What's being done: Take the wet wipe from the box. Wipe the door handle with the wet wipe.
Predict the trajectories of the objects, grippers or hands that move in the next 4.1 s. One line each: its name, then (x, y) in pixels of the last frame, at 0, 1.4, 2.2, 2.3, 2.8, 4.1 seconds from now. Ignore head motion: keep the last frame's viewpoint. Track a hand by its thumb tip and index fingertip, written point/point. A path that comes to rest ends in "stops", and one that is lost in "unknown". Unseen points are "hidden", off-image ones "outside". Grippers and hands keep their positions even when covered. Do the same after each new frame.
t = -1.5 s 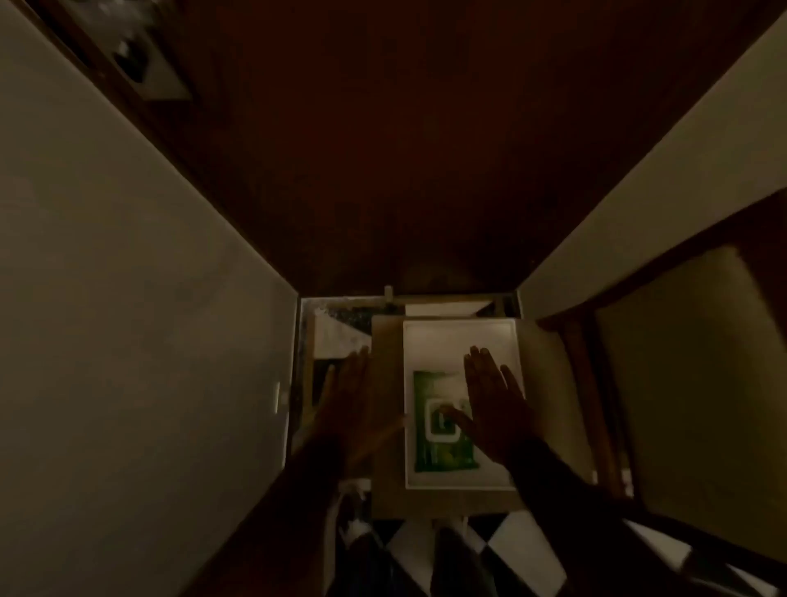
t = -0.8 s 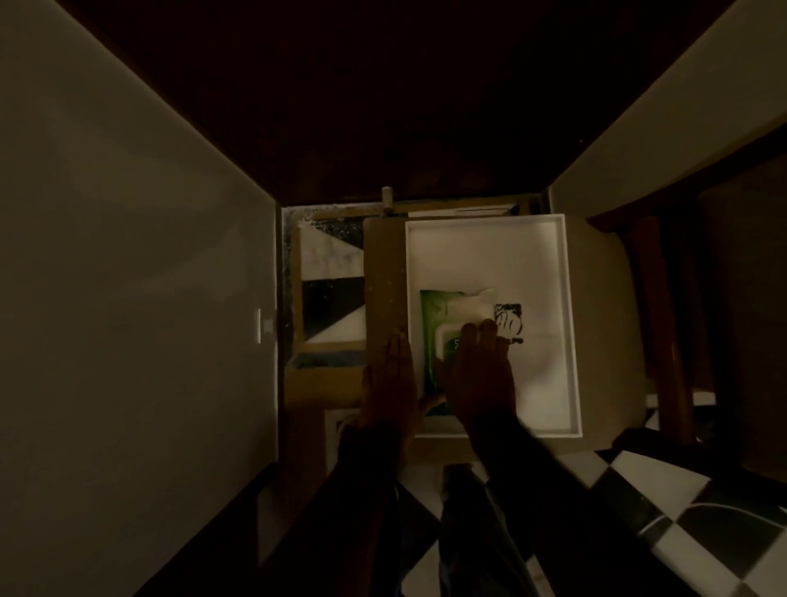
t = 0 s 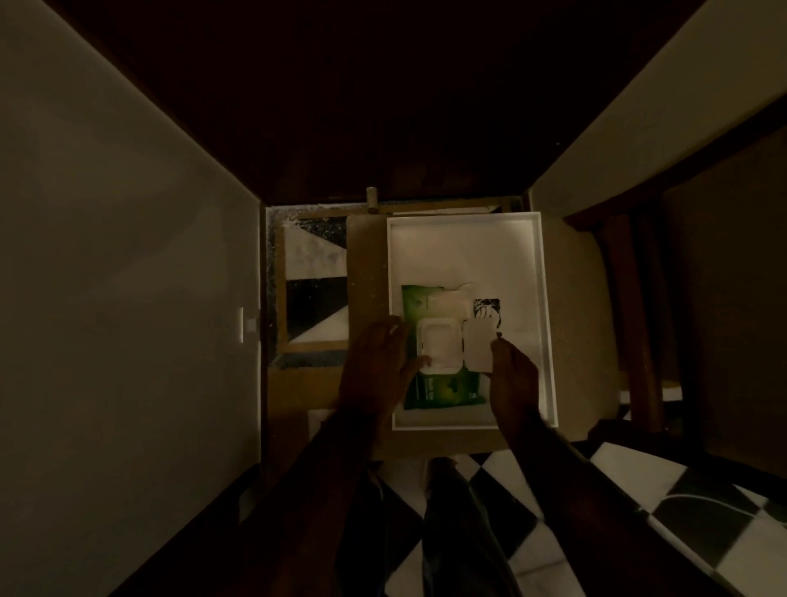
left hand: (428, 356)/(407, 321) (368, 298)/(360, 286) unknown
right hand: (496, 348)/(482, 363) (412, 353)/(412, 338) unknown

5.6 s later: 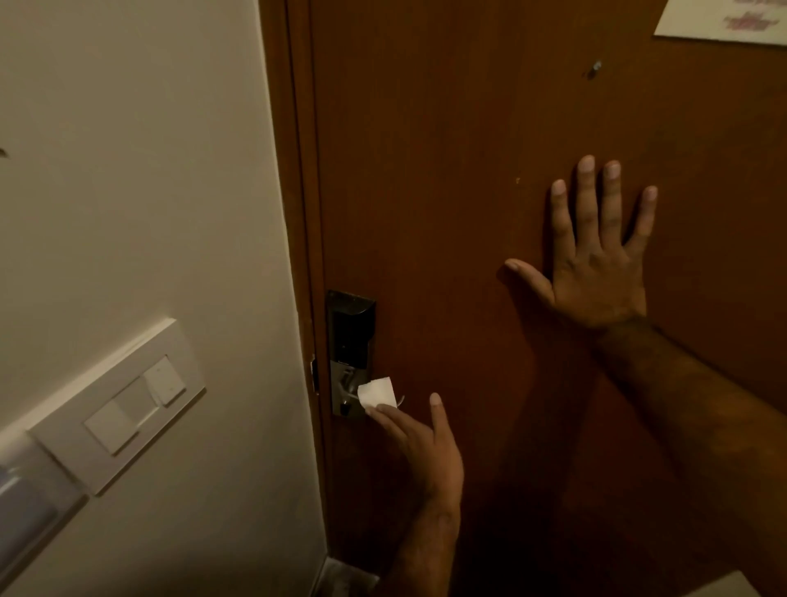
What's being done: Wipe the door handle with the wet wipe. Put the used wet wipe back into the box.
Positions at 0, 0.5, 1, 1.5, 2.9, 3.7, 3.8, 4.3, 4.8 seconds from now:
white wet wipe: (378, 394) (390, 410) (384, 406) (360, 394) (377, 410) (395, 434) (398, 440) (448, 478) (493, 559)
left hand: (433, 391)/(376, 397) (385, 381)/(393, 397) (326, 387)/(357, 401) (413, 375)/(367, 394) (424, 405)/(375, 401) (394, 451)/(386, 429) (393, 456)/(387, 432) (427, 486)/(436, 465) (463, 529)/(468, 515)
right hand: (514, 256)/(571, 176) (514, 256)/(569, 176) (515, 256)/(570, 176) (515, 256)/(571, 178) (515, 255)/(570, 178) (515, 256)/(575, 177) (489, 289)/(530, 217) (463, 496)/(465, 484) (527, 541)/(521, 542)

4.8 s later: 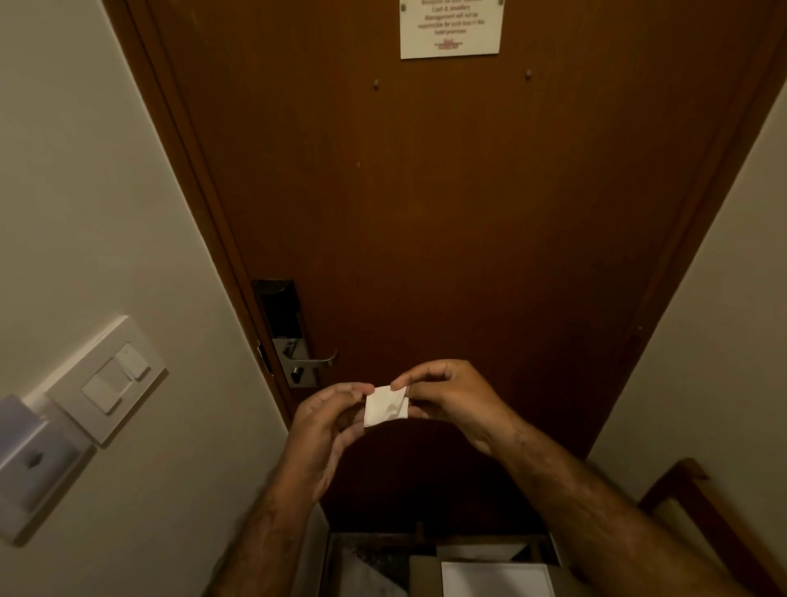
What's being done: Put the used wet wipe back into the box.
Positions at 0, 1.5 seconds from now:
white wet wipe: (386, 405) (467, 594)
left hand: (365, 394)/(370, 388) (459, 576)/(456, 578)
right hand: (406, 390)/(396, 386) (476, 594)/outside

